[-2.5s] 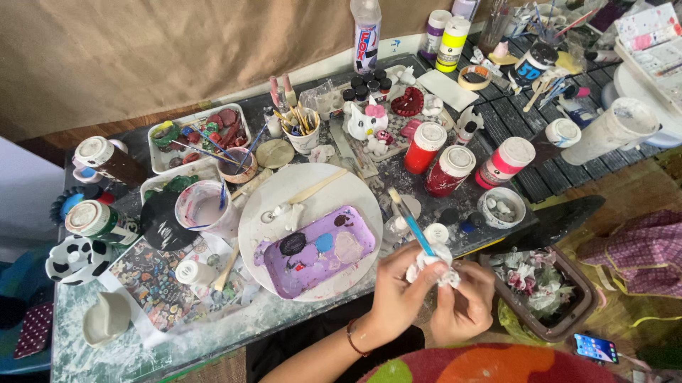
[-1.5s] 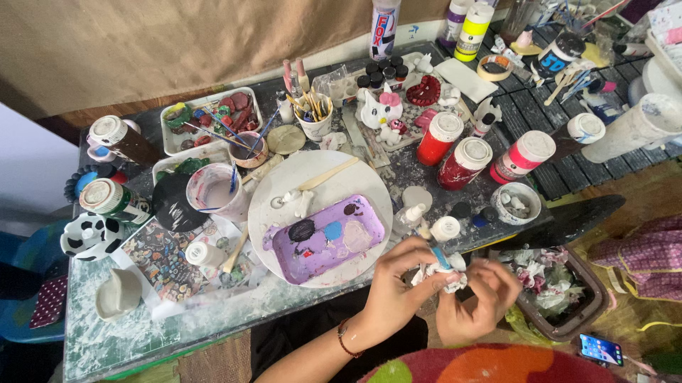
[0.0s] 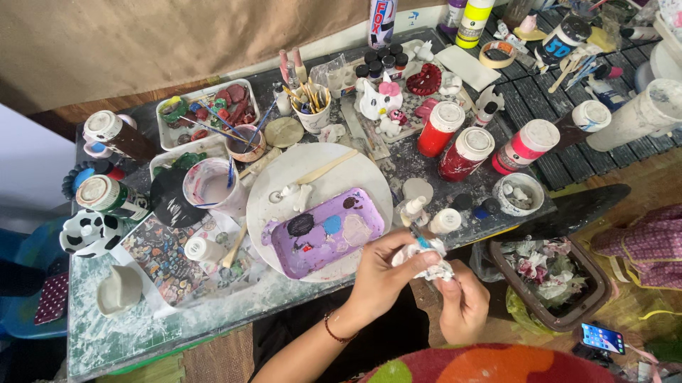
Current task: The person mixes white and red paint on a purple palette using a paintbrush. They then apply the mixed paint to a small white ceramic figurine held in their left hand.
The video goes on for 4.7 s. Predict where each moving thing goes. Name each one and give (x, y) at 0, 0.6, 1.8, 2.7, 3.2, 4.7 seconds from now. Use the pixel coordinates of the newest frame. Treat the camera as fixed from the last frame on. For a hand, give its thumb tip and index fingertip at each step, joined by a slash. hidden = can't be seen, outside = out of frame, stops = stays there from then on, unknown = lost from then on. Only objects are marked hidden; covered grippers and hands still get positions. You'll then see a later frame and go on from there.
blue-handled paintbrush: (425, 246) (430, 265) (380, 296) (400, 297) (399, 294) (397, 303)
crumpled white tissue: (424, 261) (419, 266) (346, 276) (343, 287) (345, 303) (350, 318)
left hand: (433, 258)/(434, 252) (429, 266)/(429, 257) (348, 265)/(359, 266) (375, 282)/(374, 269) (380, 303)/(379, 283) (378, 313)/(379, 290)
right hand: (448, 277)/(439, 274) (453, 269)/(426, 259) (392, 283)/(372, 296) (409, 288)/(390, 305) (399, 295)/(403, 282) (397, 300)/(396, 288)

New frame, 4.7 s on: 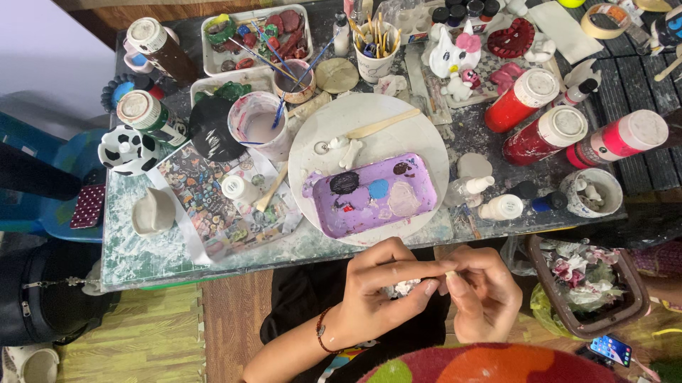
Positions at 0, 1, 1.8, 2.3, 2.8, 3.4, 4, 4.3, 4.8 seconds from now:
blue-handled paintbrush: (452, 279) (448, 275) (437, 253) (436, 255) (437, 253) (441, 256) (470, 259) (501, 257) (586, 197)
crumpled white tissue: (403, 286) (405, 289) (395, 265) (395, 265) (401, 270) (394, 272) (400, 246) (439, 217) (486, 129)
left hand: (434, 286)/(442, 264) (424, 295)/(448, 264) (429, 263)/(433, 238) (427, 262)/(435, 243) (430, 269)/(439, 250) (431, 275)/(435, 257) (442, 256)/(436, 249) (470, 218)/(472, 214) (485, 135)/(483, 90)
right hand: (452, 275)/(453, 263) (456, 269)/(460, 261) (437, 258)/(445, 247) (433, 256)/(445, 252) (437, 261)/(449, 258) (435, 265)/(452, 256) (458, 264)/(484, 262) (517, 256)/(526, 251) (544, 212)/(546, 209)

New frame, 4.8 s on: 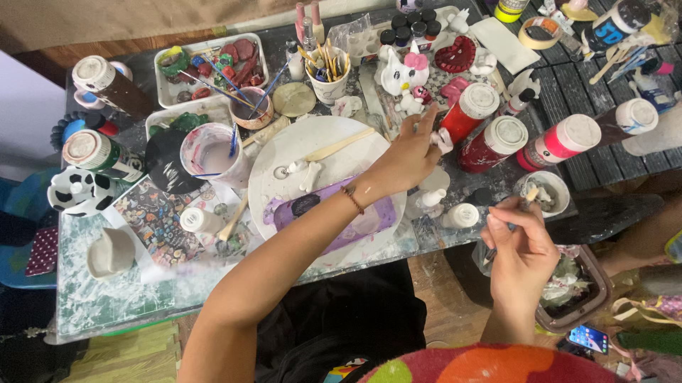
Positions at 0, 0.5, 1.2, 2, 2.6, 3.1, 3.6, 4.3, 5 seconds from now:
blue-handled paintbrush: (527, 204) (495, 249) (424, 252) (380, 263) (357, 286) (367, 298) (374, 293) (379, 304) (409, 281)
crumpled white tissue: (441, 140) (420, 160) stops
small white paint jar: (201, 221) (201, 221) (201, 221) (199, 243) (332, 277) (341, 277) (351, 269) (364, 296) (303, 296)
white paint jar lid: (192, 219) (192, 219) (192, 219) (192, 237) (311, 275) (320, 276) (331, 268) (319, 291) hidden
left hand: (437, 148)/(432, 106) (348, 215)/(337, 173) (248, 245)/(230, 226) (202, 249)/(163, 236) (296, 298)/(303, 251) (332, 277)/(304, 269) (324, 292)/(303, 245) (306, 281)/(327, 271) (300, 301)/(276, 274)
right hand: (492, 220)/(495, 218) (508, 232)/(493, 214) (398, 245)/(392, 234) (356, 251)/(364, 244) (326, 293)/(345, 277) (335, 286)/(359, 294) (343, 282)/(368, 281) (330, 315)/(364, 287) (410, 278)/(417, 265)

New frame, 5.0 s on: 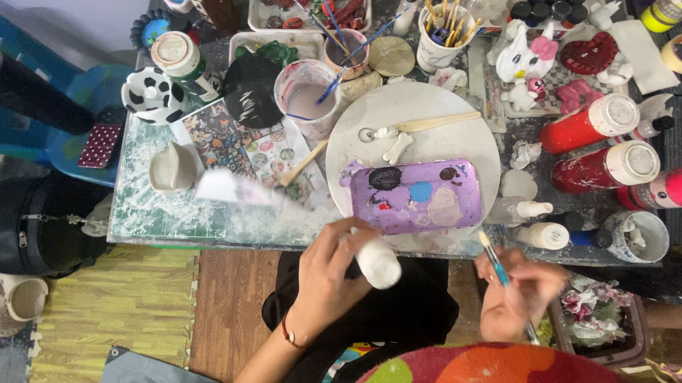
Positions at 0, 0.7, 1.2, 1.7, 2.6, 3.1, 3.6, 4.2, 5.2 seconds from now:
blue-handled paintbrush: (504, 280) (453, 297) (439, 283) (462, 255) (452, 246) (457, 240) (457, 241) (450, 249) (420, 280)
small white paint jar: (377, 262) (382, 244) (384, 244) (380, 241) (339, 230) (346, 233) (348, 231) (353, 231) (368, 241)
left hand: (381, 267)/(373, 235) (378, 256)/(378, 214) (380, 255)/(381, 215) (383, 253)/(375, 213) (360, 241)/(342, 206) (365, 243)/(351, 209) (368, 245)/(352, 207) (370, 244)/(357, 208) (367, 251)/(366, 210)
right hand: (509, 278)/(517, 266) (438, 293)/(448, 276) (417, 270)/(429, 258) (460, 252)/(455, 243) (451, 249)/(469, 241) (456, 243)/(472, 237) (454, 243)/(468, 237) (449, 254)/(457, 248) (411, 283)/(424, 270)

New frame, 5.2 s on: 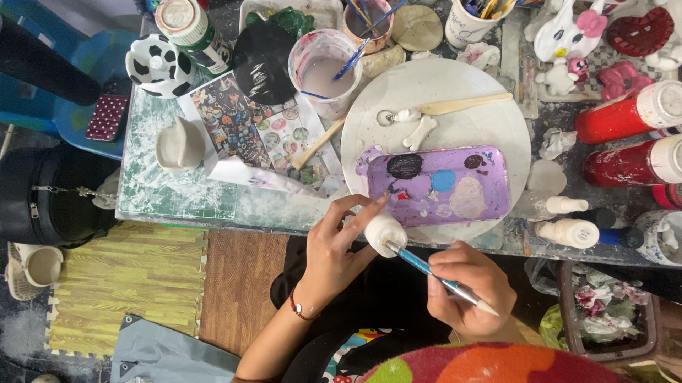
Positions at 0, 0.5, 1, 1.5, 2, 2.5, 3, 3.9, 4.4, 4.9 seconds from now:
blue-handled paintbrush: (439, 277) (448, 270) (488, 247) (471, 243) (468, 242) (473, 244) (474, 244) (464, 241) (451, 252) (478, 253)
small white paint jar: (385, 233) (384, 232) (373, 226) (374, 226) (375, 227) (373, 227) (405, 254) (410, 240) (401, 246) (421, 242)
white paint jar lid: hidden hidden hidden hidden hidden hidden (375, 265) (385, 255) (378, 241) (402, 222)
left hand: (381, 242)/(384, 200) (383, 243)/(384, 198) (377, 239)/(375, 194) (378, 239)/(374, 194) (378, 239)/(375, 196) (377, 239)/(373, 195) (421, 280)/(419, 225) (370, 204)/(389, 168) (388, 183)/(404, 147) (421, 230)/(389, 183)
right hand: (429, 279)/(444, 267) (443, 269)/(463, 261) (490, 251)/(507, 246) (470, 249)/(480, 240) (469, 245)/(480, 238) (476, 249)/(489, 239) (420, 283)/(461, 283) (403, 250)/(441, 274) (398, 252)/(435, 285) (407, 255)/(460, 266)

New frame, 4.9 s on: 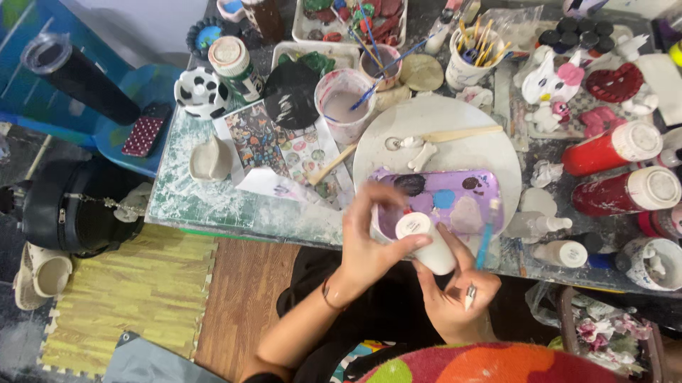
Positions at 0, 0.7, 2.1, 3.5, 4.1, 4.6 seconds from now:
blue-handled paintbrush: (481, 261) (485, 255) (459, 196) (494, 237) (481, 262) (479, 258)
small white paint jar: (429, 246) (431, 234) (411, 196) (273, 206) stops
white paint jar lid: (413, 228) (413, 214) (391, 185) (266, 204) stops
left hand: (429, 236)/(403, 192) (418, 224)/(420, 202) (391, 203)/(389, 169) (401, 258)/(388, 198) (413, 256)/(378, 195) (419, 257)/(386, 196)
right hand: (417, 262)/(464, 272) (415, 244)/(451, 271) (411, 210)/(445, 207) (496, 236)/(498, 234) (473, 255)/(488, 250) (467, 252)/(485, 252)

